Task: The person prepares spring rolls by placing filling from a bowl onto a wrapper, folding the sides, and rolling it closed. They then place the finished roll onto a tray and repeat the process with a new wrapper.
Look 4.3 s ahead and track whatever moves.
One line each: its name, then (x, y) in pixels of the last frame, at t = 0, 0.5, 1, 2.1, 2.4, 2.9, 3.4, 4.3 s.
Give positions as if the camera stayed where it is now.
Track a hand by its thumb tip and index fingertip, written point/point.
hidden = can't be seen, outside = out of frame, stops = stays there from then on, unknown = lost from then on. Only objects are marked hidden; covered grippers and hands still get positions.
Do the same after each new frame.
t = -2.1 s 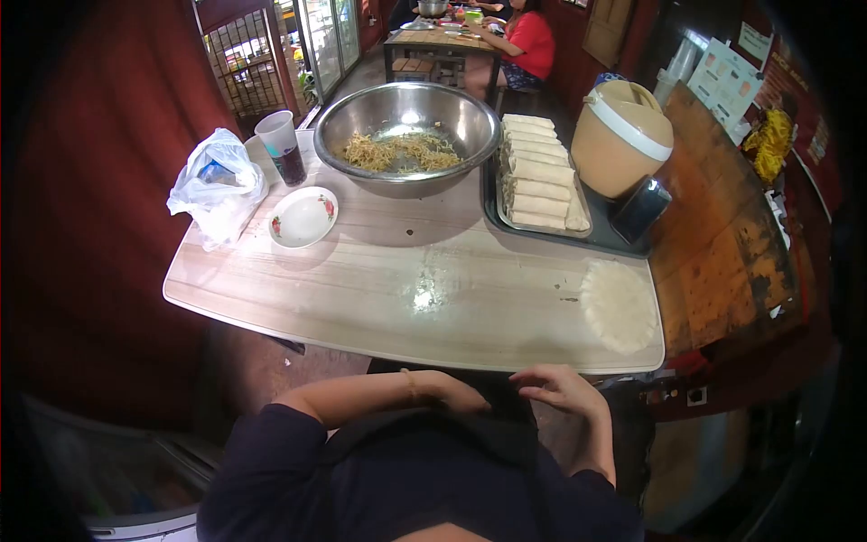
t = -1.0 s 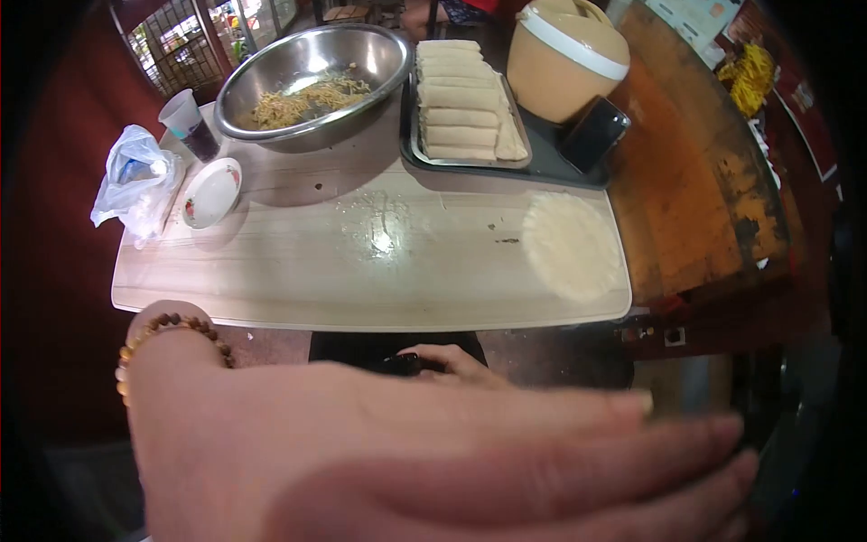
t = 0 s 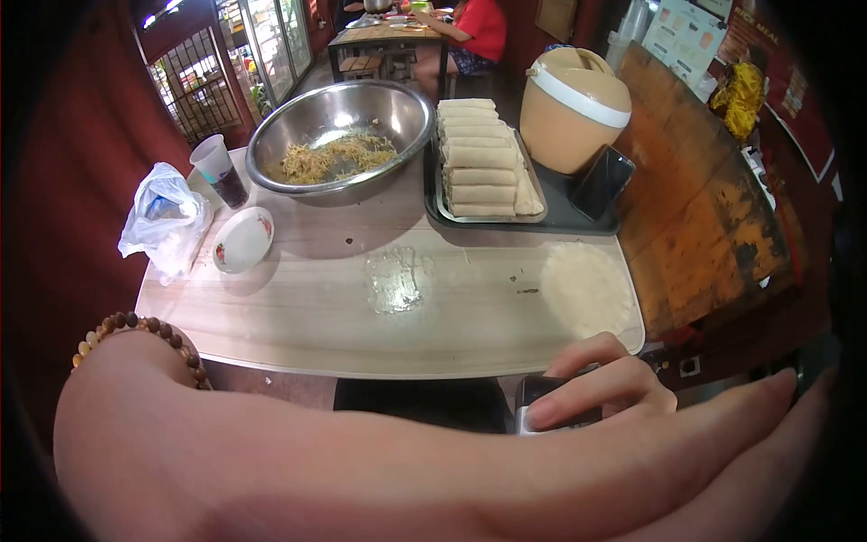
small black and silver device: (549, 406) (542, 391) (533, 384) (462, 419) (455, 421) (438, 419) hidden hidden
left hand: (527, 536)/(593, 479) outside/(591, 481) outside/(579, 481) outside/(485, 518) (438, 347)/(459, 319) (436, 268)/(435, 241) (333, 265)/(323, 246) (274, 417)/(281, 403)
right hand: (537, 480)/(530, 481) (527, 464)/(526, 468) (517, 458)/(517, 463) (432, 436)/(403, 404) (435, 433)/(434, 426) (424, 428)/(429, 419) (449, 441)/(450, 422) (561, 307)/(569, 304)

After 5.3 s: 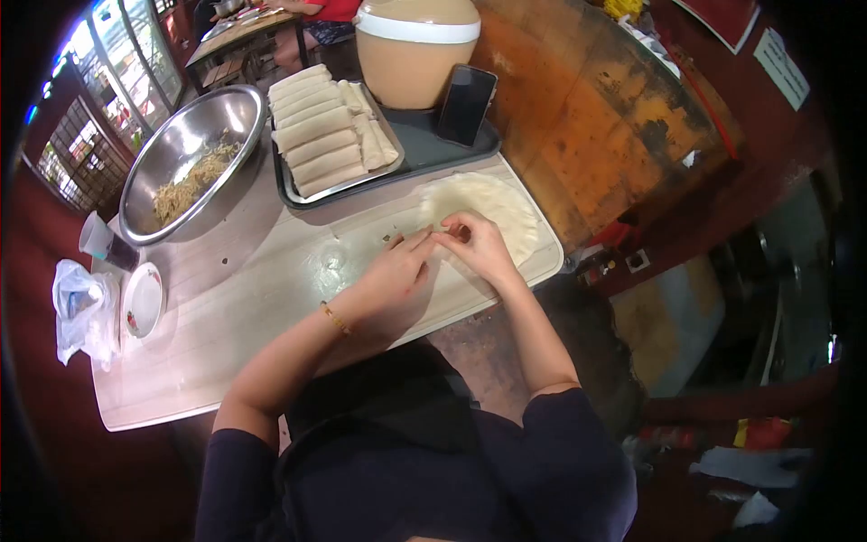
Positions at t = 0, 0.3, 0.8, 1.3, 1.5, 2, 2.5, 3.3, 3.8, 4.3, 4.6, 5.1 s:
thin round spring roll wrapper: (481, 217) (481, 219) (482, 215) (482, 210) (505, 208) (555, 126) (431, 209) (250, 284) (251, 299) stops
left hand: (421, 265)/(434, 231) (421, 269)/(435, 236) (434, 268)/(448, 238) (444, 279)/(450, 248) (446, 279)/(450, 249) (442, 275)/(454, 249) (356, 226)/(361, 191) (200, 262)/(197, 255) (241, 264)/(243, 248) (244, 276)/(245, 266) (253, 281)/(251, 270) (252, 281)/(251, 273)
right hand: (437, 233)/(448, 225) (440, 227)/(446, 224) (449, 218)/(455, 219) (486, 192)/(491, 191) (521, 163)/(528, 163) (558, 70)/(564, 71) (430, 119)/(438, 111) (274, 227)/(273, 209) (366, 213)/(368, 211) (355, 223)/(356, 219) stops

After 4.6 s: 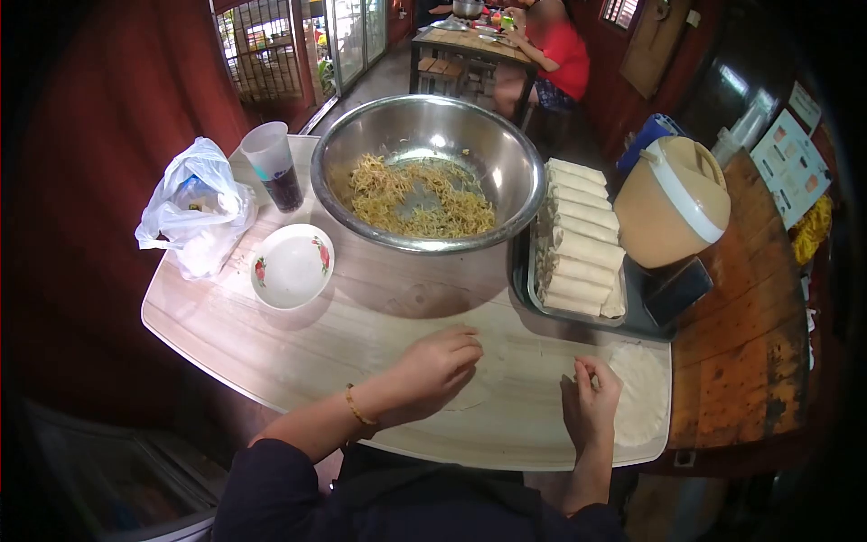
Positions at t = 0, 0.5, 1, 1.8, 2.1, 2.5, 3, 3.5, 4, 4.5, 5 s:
left hand: (474, 366)/(479, 356) (475, 368)/(479, 360) (473, 375)/(477, 368) (464, 363)/(461, 359) (462, 358)/(457, 355) (464, 357)/(448, 357) (527, 404)/(540, 395) (606, 416)/(624, 384) (609, 410)/(626, 386) (617, 422)/(625, 402) (619, 408)/(625, 402)
right hand: (577, 362)/(580, 359) (577, 362)/(579, 359) (576, 362)/(578, 359) (605, 417)/(617, 405) (606, 414)/(614, 403) (614, 403)/(621, 397) (636, 392)/(636, 391) (634, 380)/(632, 378) (628, 373)/(625, 371) (646, 369)/(645, 369) (651, 384)/(657, 382)

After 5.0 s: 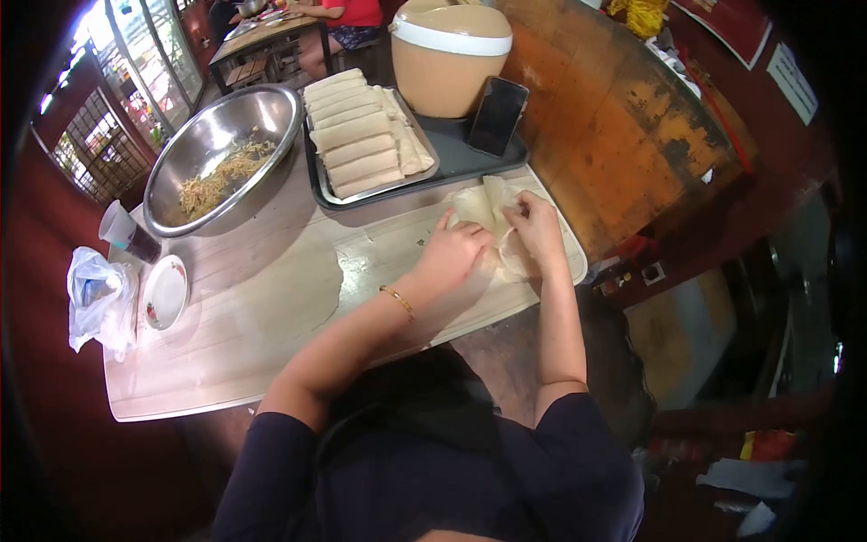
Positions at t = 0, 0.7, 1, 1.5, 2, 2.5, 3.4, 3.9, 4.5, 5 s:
thin round spring roll wrapper: (518, 225) (615, 236) (649, 255) (548, 242) (494, 225) stops
thin round spring roll wrapper: (473, 217) (528, 212) (536, 212) (317, 181) (282, 289) (303, 317) stops
left hand: (484, 246)/(487, 238) (486, 216)/(484, 212) (489, 171)/(495, 173) (333, 80)/(326, 78) (244, 198)/(249, 197) (255, 323)/(245, 304) (230, 248)/(229, 256) (231, 247)/(231, 258) (234, 247)/(237, 257) (233, 247)/(238, 257)
right hand: (507, 207)/(516, 203) (662, 211)/(663, 210) (710, 251)/(710, 247) (594, 176)/(596, 177) (327, 261)/(318, 243) (324, 284)/(323, 271) (247, 190)/(252, 163) (201, 205)/(208, 198) (245, 203)/(237, 202) (240, 200)/(232, 193)

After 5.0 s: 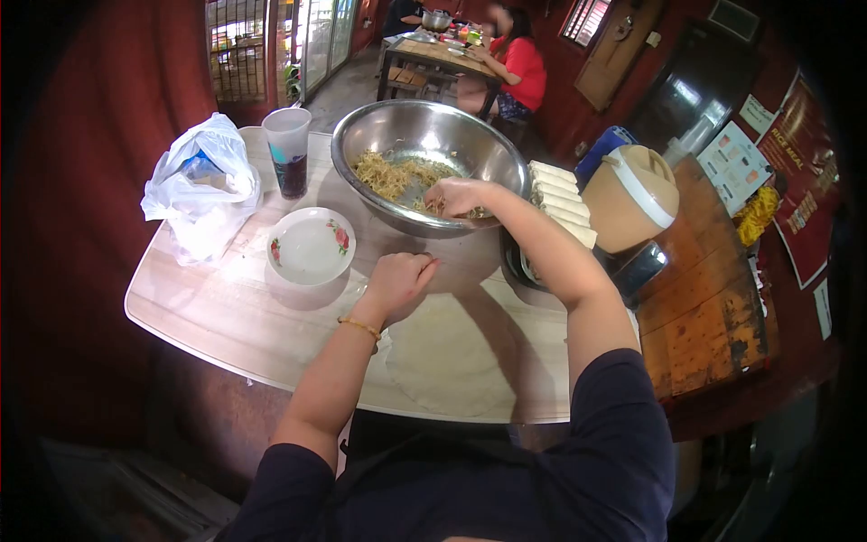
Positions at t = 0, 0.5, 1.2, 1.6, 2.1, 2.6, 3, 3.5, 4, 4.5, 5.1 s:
handful of shredded vegetable filling: (440, 205) (439, 182) (460, 174) (466, 311) (459, 331) (467, 330) (456, 337) (463, 334) (463, 334) (465, 335) (471, 333)
left hand: (436, 260)/(425, 268) (436, 261)/(423, 268) (431, 257)/(419, 261) (424, 252)/(413, 249) (456, 348)/(453, 298) (458, 353)/(459, 303) (446, 291)/(445, 262) (412, 256)/(410, 246) (425, 275)/(420, 266) (458, 357)/(461, 314) (474, 352)/(475, 296)
right hand: (443, 217)/(429, 202) (446, 192)/(431, 169) (466, 186)/(449, 163) (476, 315)/(455, 301) (473, 331)/(465, 319) (475, 343)/(473, 312) (467, 333)/(466, 325) (482, 298)/(478, 291) (476, 206)/(473, 199) (472, 349)/(467, 310) (480, 347)/(476, 316)

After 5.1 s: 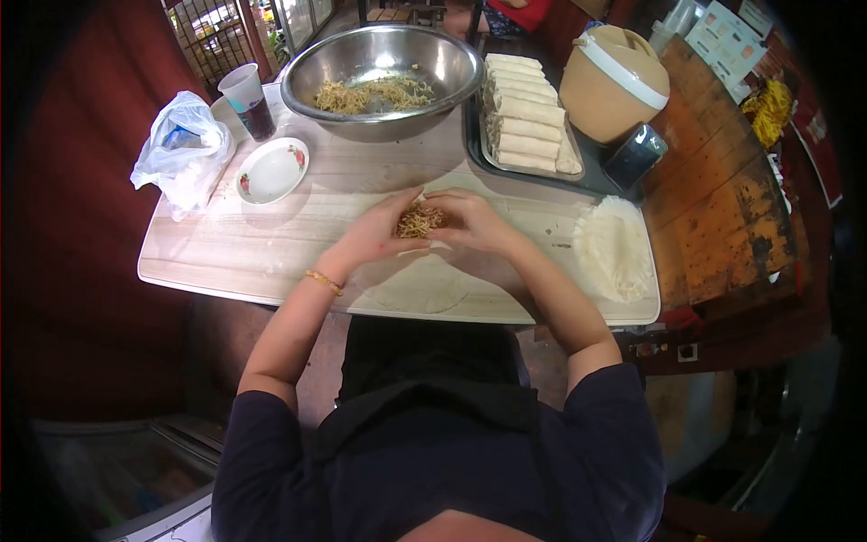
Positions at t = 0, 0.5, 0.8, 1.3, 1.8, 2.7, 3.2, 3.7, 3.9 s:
left hand: (426, 242)/(420, 183) (418, 240)/(420, 198) (408, 248)/(409, 205) (412, 243)/(413, 200) (414, 236)/(414, 193) (342, 204)/(331, 197) (358, 191)/(353, 191) (369, 227)/(350, 227) (385, 212)/(370, 211)
right hand: (433, 236)/(425, 203) (441, 235)/(437, 205) (429, 240)/(423, 196) (431, 235)/(427, 199) (427, 239)/(421, 202) (462, 194)/(471, 188) (449, 187)/(456, 175) (457, 213)/(465, 206) (438, 209)/(445, 207)

